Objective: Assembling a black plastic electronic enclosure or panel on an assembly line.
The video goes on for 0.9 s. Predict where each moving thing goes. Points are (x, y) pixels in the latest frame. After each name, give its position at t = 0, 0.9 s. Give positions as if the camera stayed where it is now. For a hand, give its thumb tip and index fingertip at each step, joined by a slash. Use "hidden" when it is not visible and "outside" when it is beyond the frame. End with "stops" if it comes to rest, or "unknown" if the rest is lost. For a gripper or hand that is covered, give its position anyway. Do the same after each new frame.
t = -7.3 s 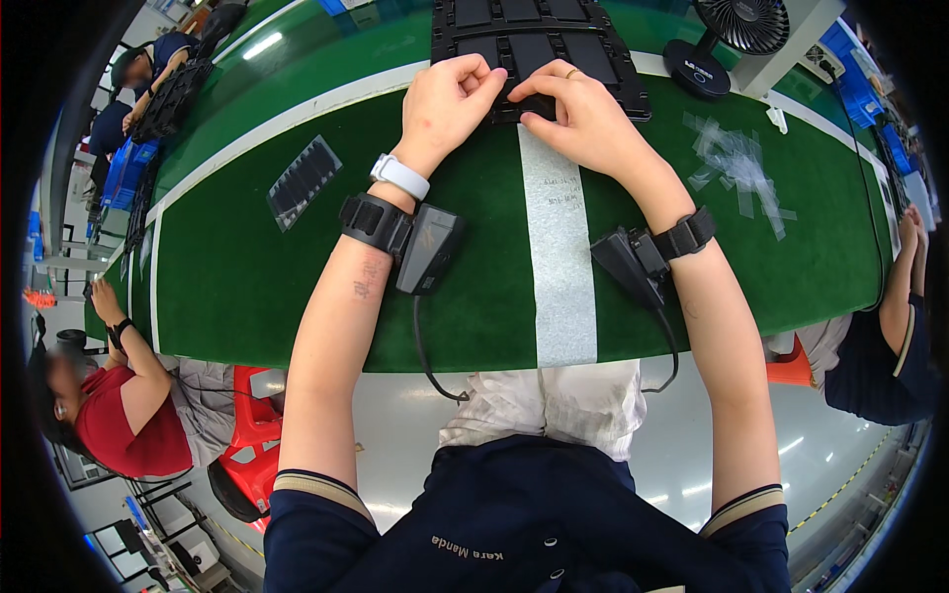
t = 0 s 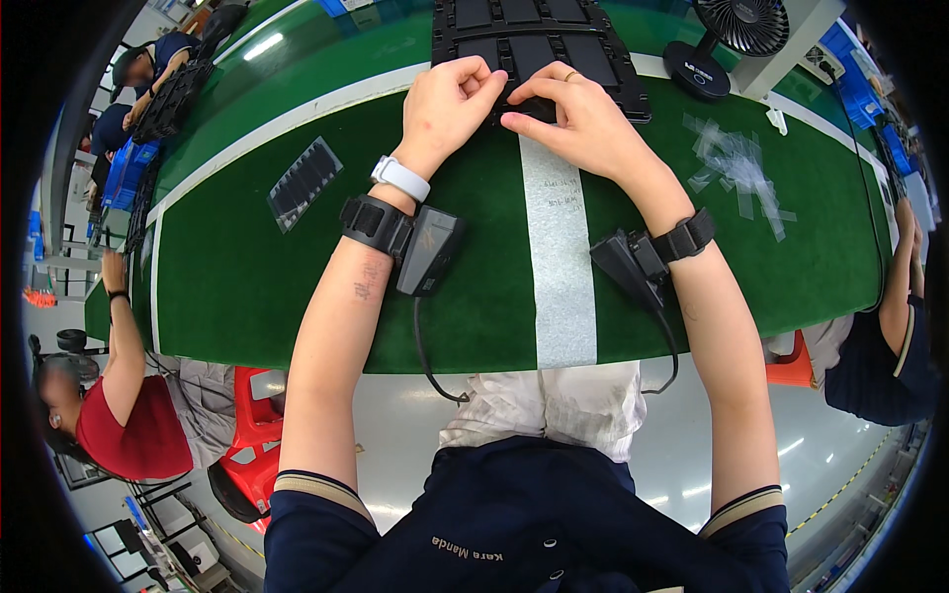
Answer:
right hand: (515, 122)/(519, 104) (519, 139)/(509, 134)

